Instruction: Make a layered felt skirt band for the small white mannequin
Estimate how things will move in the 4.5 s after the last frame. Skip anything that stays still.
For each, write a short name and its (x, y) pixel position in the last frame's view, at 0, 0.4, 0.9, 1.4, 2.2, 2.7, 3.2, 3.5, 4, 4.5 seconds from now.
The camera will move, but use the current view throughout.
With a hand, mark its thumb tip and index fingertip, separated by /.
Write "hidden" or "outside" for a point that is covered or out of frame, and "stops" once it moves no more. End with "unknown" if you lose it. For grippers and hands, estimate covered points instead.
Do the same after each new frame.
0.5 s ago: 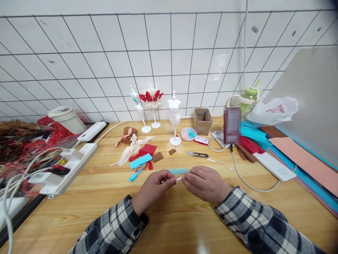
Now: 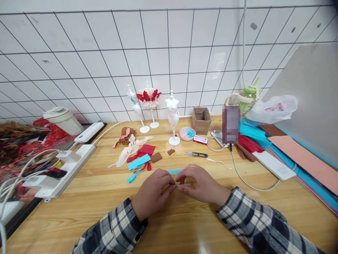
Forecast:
light blue felt strip: (175, 171) (175, 171) (171, 172) (172, 173) (170, 173) (170, 173) (167, 173) (167, 172) (170, 172) (170, 172)
thin white tape strip: (181, 184) (173, 167) (166, 171) (166, 171) (166, 172) (166, 171) (167, 172) (168, 170) stops
left hand: (174, 186)/(174, 189) (164, 175)/(166, 169) (178, 196)/(172, 177) (179, 194)/(173, 177) (179, 195)/(173, 177) (179, 195)/(171, 177) (178, 195)/(170, 177) stops
right hand: (179, 188)/(177, 182) (182, 168)/(182, 170) (167, 170)/(171, 172) (168, 171)/(171, 174) (167, 171)/(170, 174) (167, 171)/(171, 174) (167, 170)/(171, 174) (170, 174)/(170, 169) (176, 171)/(177, 168) (176, 170)/(178, 169)

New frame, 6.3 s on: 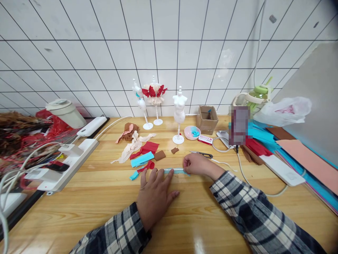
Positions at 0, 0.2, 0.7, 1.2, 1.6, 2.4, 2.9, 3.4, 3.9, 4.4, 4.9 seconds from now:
light blue felt strip: (177, 171) (176, 172) (177, 172) (176, 172) (177, 170) (178, 176) (172, 170) (171, 167) (171, 167) (172, 170) (172, 171)
thin white tape strip: (177, 169) (176, 169) (177, 169) (177, 169) (178, 167) (181, 172) (174, 164) (172, 161) (172, 161) (175, 163) (175, 163)
black thread snips: (203, 155) (203, 155) (203, 155) (203, 155) (200, 154) (195, 153) (199, 152) (189, 159) (182, 164) (180, 167) (179, 167)
left hand: (178, 190)/(174, 171) (178, 190)/(174, 171) (178, 190)/(174, 172) (178, 191)/(174, 172) (170, 176)/(169, 163) (178, 173)/(178, 177) (174, 167)/(173, 172) (172, 164)/(171, 169) (172, 164)/(171, 169) (175, 166)/(174, 171) (176, 166)/(175, 171)
right hand: (188, 171)/(186, 170) (186, 170)/(185, 170) (187, 169)/(186, 167) (188, 166)/(190, 164) (189, 164)/(190, 163) (195, 157)/(193, 154) (202, 155)/(200, 154) (191, 168)/(186, 165) (185, 164)/(186, 174) (182, 169)/(184, 175) (181, 170)/(183, 175)

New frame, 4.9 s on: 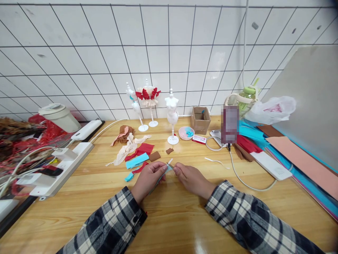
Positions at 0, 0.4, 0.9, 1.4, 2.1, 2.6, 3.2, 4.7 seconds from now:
light blue felt strip: (165, 171) (161, 177) (161, 178) (165, 174) (175, 165) (176, 163) (170, 169) (170, 172)
thin white tape strip: (168, 163) (168, 165) (167, 168) (167, 168) (175, 163) (176, 161) (170, 168) (170, 170)
black thread snips: (172, 167) (172, 167) (172, 167) (189, 156) hidden hidden (197, 155) (197, 155)
left hand: (169, 166)/(169, 171) (168, 167)/(169, 171) (169, 167)/(169, 171) (169, 168)/(168, 169) (171, 172)/(168, 170) (169, 169)/(168, 172) (174, 172)/(176, 174) (170, 172)/(173, 180)
right hand: (174, 169)/(177, 175) (174, 169)/(177, 175) (175, 169)/(177, 175) (189, 156)/(189, 154) (185, 157)/(186, 159) (188, 154)/(188, 149) (174, 170)/(172, 170) (173, 173)/(171, 173)

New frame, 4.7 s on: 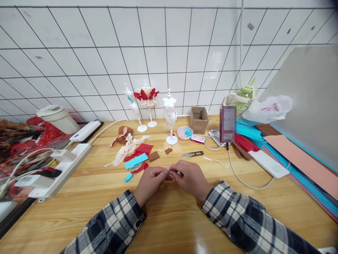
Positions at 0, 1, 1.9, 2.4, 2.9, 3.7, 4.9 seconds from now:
light blue felt strip: (169, 171) (171, 168) (161, 159) (156, 158) (164, 167) (163, 167) (172, 174)
thin white tape strip: (168, 170) (172, 163) (184, 152) (195, 145) (189, 149) stops
left hand: (169, 172)/(172, 180) (170, 171)/(172, 176) (149, 161)/(153, 158) (147, 160)/(152, 157) (155, 164)/(161, 163) (155, 165)/(159, 165) (160, 167)/(165, 168)
right hand: (171, 173)/(170, 173) (175, 167)/(175, 168) (193, 150)/(195, 150) (202, 144)/(203, 144) (199, 146)/(194, 143) (184, 182)/(169, 163) (179, 172)/(179, 177)

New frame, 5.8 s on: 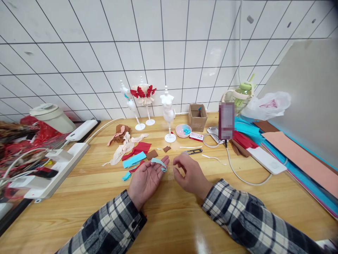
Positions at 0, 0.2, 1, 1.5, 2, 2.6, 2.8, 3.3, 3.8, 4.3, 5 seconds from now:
light blue felt strip: (159, 162) (159, 163) (163, 168) (164, 164) (170, 166) (165, 168) (165, 168) (166, 158) (167, 160) (169, 161) (170, 170)
left hand: (154, 163)/(155, 162) (156, 164)/(158, 161) (159, 164)/(164, 164) (154, 161)/(157, 158) (158, 164)/(159, 167) (155, 170)/(154, 169) (156, 171)/(153, 168) (162, 176)/(164, 168) (163, 163)/(161, 158) (161, 158)/(162, 157) (170, 176)/(168, 174)
right hand: (176, 171)/(173, 166) (172, 178)/(168, 173) (174, 164)/(165, 169) (175, 170)/(175, 168) (184, 169)/(182, 169) (183, 165)/(183, 165) (177, 166)/(182, 164) (181, 162)/(182, 161) (166, 164)/(169, 158) (176, 163)/(172, 163) (175, 168)/(173, 169)

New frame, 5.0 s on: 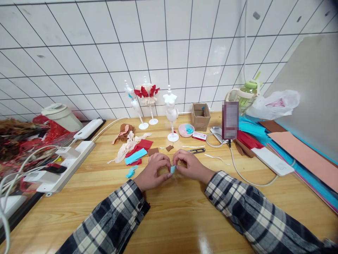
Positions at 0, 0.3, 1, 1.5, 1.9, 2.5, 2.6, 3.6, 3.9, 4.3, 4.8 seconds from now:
light blue felt strip: (173, 169) (175, 162) (176, 164) (177, 166) (178, 167) (169, 165) (170, 167) (169, 175) (169, 179) (176, 164) (173, 164)
left hand: (173, 174)/(171, 172) (166, 166)/(168, 158) (168, 164)/(166, 160) (172, 169)/(174, 166) (172, 170)/(174, 171) (168, 163)/(167, 163) (168, 164)/(167, 163) (175, 170)/(171, 170) (176, 171)/(170, 172) (176, 175)/(174, 174) (168, 169)/(169, 165)
right hand: (178, 167)/(175, 167) (178, 162)/(177, 161) (176, 162)/(177, 162) (175, 162)/(177, 162) (175, 159)/(175, 160) (174, 163)/(172, 162) (172, 167)/(173, 166) (172, 165)/(172, 168) (170, 168)/(173, 167) (181, 154)/(183, 154) (181, 155)/(185, 156)

